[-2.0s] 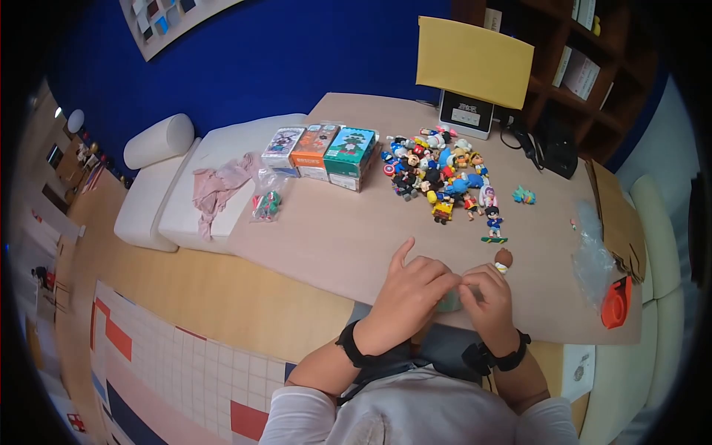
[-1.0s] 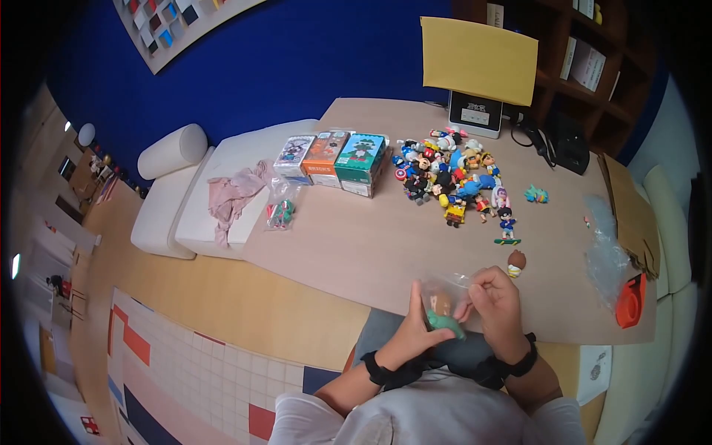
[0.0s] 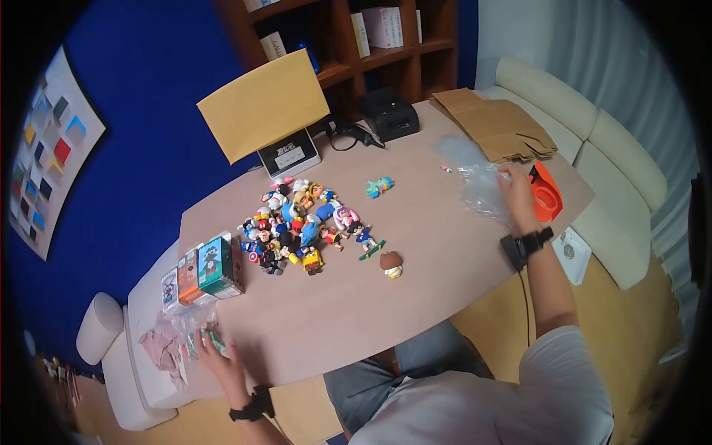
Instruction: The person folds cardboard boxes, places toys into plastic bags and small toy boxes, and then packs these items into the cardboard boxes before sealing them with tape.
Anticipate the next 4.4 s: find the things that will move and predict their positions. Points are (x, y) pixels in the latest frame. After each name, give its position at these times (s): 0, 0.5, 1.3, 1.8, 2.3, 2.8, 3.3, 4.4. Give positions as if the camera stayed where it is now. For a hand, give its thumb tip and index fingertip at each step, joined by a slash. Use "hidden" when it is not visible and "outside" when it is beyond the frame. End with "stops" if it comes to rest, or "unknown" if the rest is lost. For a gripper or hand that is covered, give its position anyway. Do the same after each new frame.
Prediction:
clear zip bag: (487, 191) (442, 211) (358, 374) (339, 384) (343, 378) (344, 385) (348, 381) (342, 387)
straw-hat figurine with red shirt: (329, 236) (329, 236) (329, 236) (323, 235) (321, 284) (332, 356) (324, 358) (345, 373)
left hand: (230, 343)/(205, 330) (328, 364)/(318, 343) (349, 386)/(361, 337) (330, 389)/(330, 345) (332, 384)/(338, 339) (331, 381)/(348, 347) (348, 373)/(354, 346) (329, 368)/(349, 345)
right hand: (499, 178)/(501, 170) (461, 183)/(464, 184) (338, 308)/(339, 304) (320, 235)/(314, 220) (319, 281)/(308, 264) (333, 355)/(319, 342) (324, 358)/(310, 347) (330, 360)/(336, 358)

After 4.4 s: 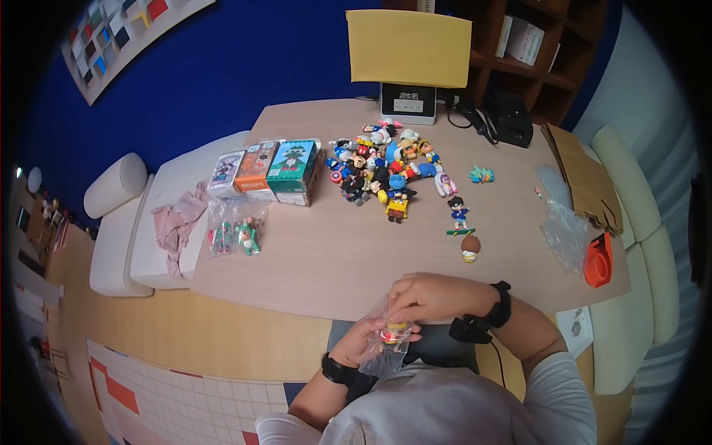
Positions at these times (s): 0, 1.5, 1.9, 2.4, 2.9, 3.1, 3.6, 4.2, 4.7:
clear zip bag: (386, 344) (377, 333) (380, 346) (388, 348) (392, 316) (403, 277) (396, 278) (383, 279) (386, 271)
straw-hat figurine with red shirt: (393, 332) (383, 323) (387, 339) (391, 348) (397, 314) (408, 272) (402, 277) (389, 280) (396, 269)
spiky-haired figurine on yellow cloud: hidden (387, 280) (380, 303) (393, 330) (406, 291) (413, 251) (399, 254) (387, 259) (383, 258)
left hand: (382, 320)/(407, 305) (357, 306)/(393, 287) (362, 307)/(398, 297) (383, 307)/(408, 303) (407, 272)/(404, 245) (417, 240)/(414, 208) (396, 257)/(400, 236) (373, 258)/(372, 256) (354, 256)/(347, 259)
right hand: (397, 312)/(397, 313) (397, 275)/(386, 262) (386, 300)/(378, 288) (401, 326)/(398, 316) (411, 288)/(403, 265) (414, 257)/(414, 230) (402, 256)/(407, 237) (385, 261)/(402, 254) (410, 263)/(414, 255)

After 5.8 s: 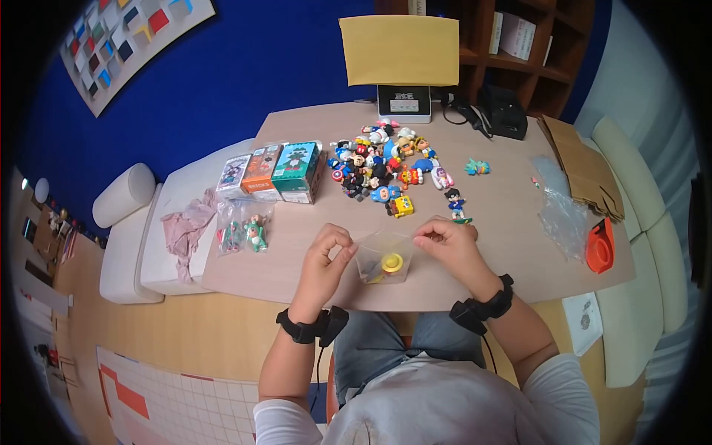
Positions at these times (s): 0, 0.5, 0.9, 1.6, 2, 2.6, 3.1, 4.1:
clear zip bag: (384, 258) (422, 270) (424, 277) (293, 239) (280, 218) (287, 224) stops
straw-hat figurine with red shirt: (392, 264) (421, 273) (433, 279) (302, 243) (291, 222) stops
spiky-haired figurine on yellow cloud: (373, 270) (394, 278) (412, 285) (286, 246) (277, 222) stops
clear zip bag: hidden hidden hidden hidden hidden (565, 229) (461, 304) (403, 337)
left hand: (356, 249)/(348, 248) (413, 261)/(412, 257) (386, 271)/(380, 272) (263, 204)/(260, 209) (263, 197)/(256, 189) (354, 289)/(357, 286) (435, 330)/(409, 255) (392, 339)/(410, 296)
right hand: (416, 242)/(417, 237) (426, 257)/(429, 254) (449, 261)/(453, 258) (500, 267)/(495, 268) (554, 257)/(551, 259) (574, 232)/(579, 229) (463, 274)/(464, 276) (407, 325)/(409, 316)

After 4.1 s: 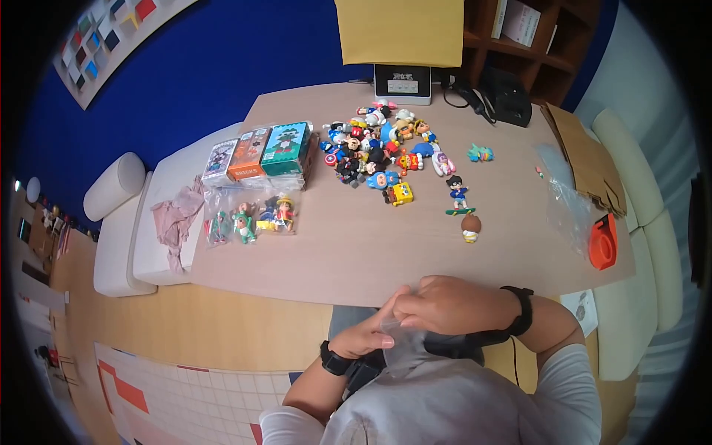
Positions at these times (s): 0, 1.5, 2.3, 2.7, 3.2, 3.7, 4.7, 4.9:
clear zip bag: (403, 339) (382, 296) (400, 337) (400, 329) (385, 342) (373, 307) (349, 289) (351, 287)
red and yellow lion figurine: (411, 162) (395, 198) (399, 299) (397, 301) (395, 317) (380, 310) (364, 304) (368, 303)
left hand: (391, 341)/(409, 292) (367, 307)/(385, 256) (382, 311)/(419, 283) (387, 306)/(411, 290) (381, 307)/(401, 270) (383, 345)/(384, 263) (357, 310)/(359, 267) (355, 308)/(361, 263)
right hand: (408, 327)/(410, 319) (391, 202)/(389, 185) (396, 299)/(395, 284) (395, 298)/(384, 288) (401, 307)/(386, 300) (394, 320)/(378, 311) (364, 172)/(373, 162) (368, 178)/(375, 163)

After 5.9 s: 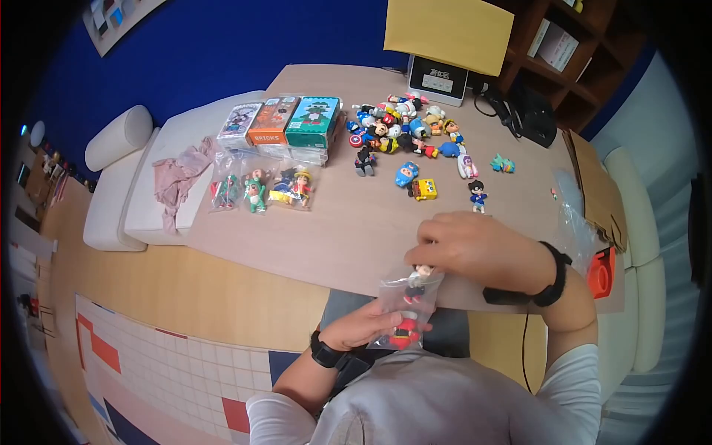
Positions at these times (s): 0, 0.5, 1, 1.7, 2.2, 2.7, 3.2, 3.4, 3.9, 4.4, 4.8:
clear zip bag: (405, 311) (402, 317) (396, 290) (416, 263) (412, 263) (422, 277) (433, 284) (428, 283) (399, 281) (215, 222) (214, 210)
red and yellow lion figurine: (404, 332) (409, 331) (405, 306) (406, 282) hidden hidden hidden (437, 294) (396, 305) (227, 242) (215, 225)
small black-haired figurine: (418, 280) (405, 308) (396, 286) (410, 270) (422, 277) (434, 284) (436, 289) (437, 286) (396, 289) (217, 222) (216, 221)
left hand: (401, 316)/(421, 292) (396, 309)/(424, 294) (403, 296)/(406, 261) (405, 255)/(405, 255) (390, 249)/(394, 251) (418, 270)/(418, 253) (403, 274)/(400, 279) (392, 272)/(379, 281) (388, 285)/(375, 255) (214, 228)/(209, 223) (211, 231)/(201, 227)
right hand: (445, 268)/(424, 263) (420, 309)/(401, 289) (427, 282)/(424, 271) (460, 265)/(463, 259) (441, 262)/(443, 253) (440, 266)/(446, 263) (459, 269)/(466, 268) (462, 271)/(469, 270) (436, 270)/(432, 267) (498, 253)/(498, 230) (564, 250)/(562, 247)

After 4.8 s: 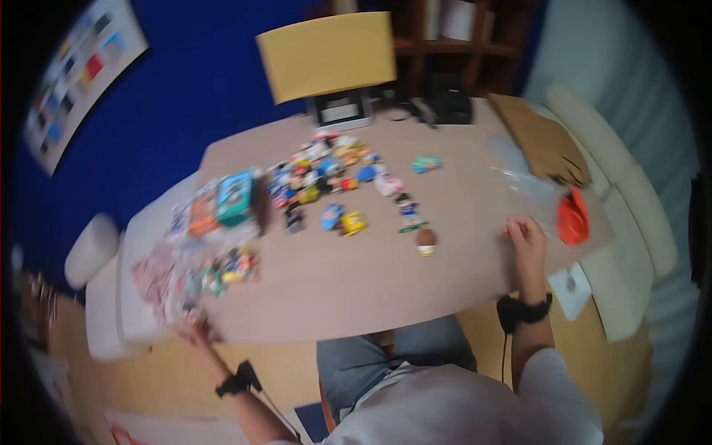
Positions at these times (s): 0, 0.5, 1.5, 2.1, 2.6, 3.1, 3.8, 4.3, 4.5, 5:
clear zip bag: (187, 303) (192, 317) stops
clear zip bag: hidden (519, 199) (366, 347) (315, 323) (316, 324) (343, 337) (343, 349) (319, 347) (312, 346) (320, 345)
Minnie Mouse figurine: (343, 186) (343, 186) (343, 186) (343, 186) (347, 196) (319, 281) (346, 355) (323, 352) (316, 352) (324, 350)
Mickey figurine with yellow striped hat: (303, 196) (303, 196) (303, 196) (303, 196) (303, 196) (303, 196) (303, 196) (303, 196) (300, 197) (298, 239)
left hand: (190, 322)/(183, 319) (222, 336)/(203, 326) (369, 352)/(383, 299) (306, 329)/(310, 290) (305, 332)/(313, 291) (332, 342)/(351, 302) (322, 335)/(356, 310) (294, 340)/(315, 306) (286, 340)/(308, 307) (293, 335)/(317, 303)
right hand: (509, 224)/(507, 222) (526, 185)/(529, 175) (369, 337)/(361, 333) (336, 176)/(340, 176) (341, 198)/(337, 189) (323, 274)/(321, 258) (341, 338)/(348, 334) (308, 196)/(317, 189) (303, 204)/(307, 186) (311, 240)/(303, 224)

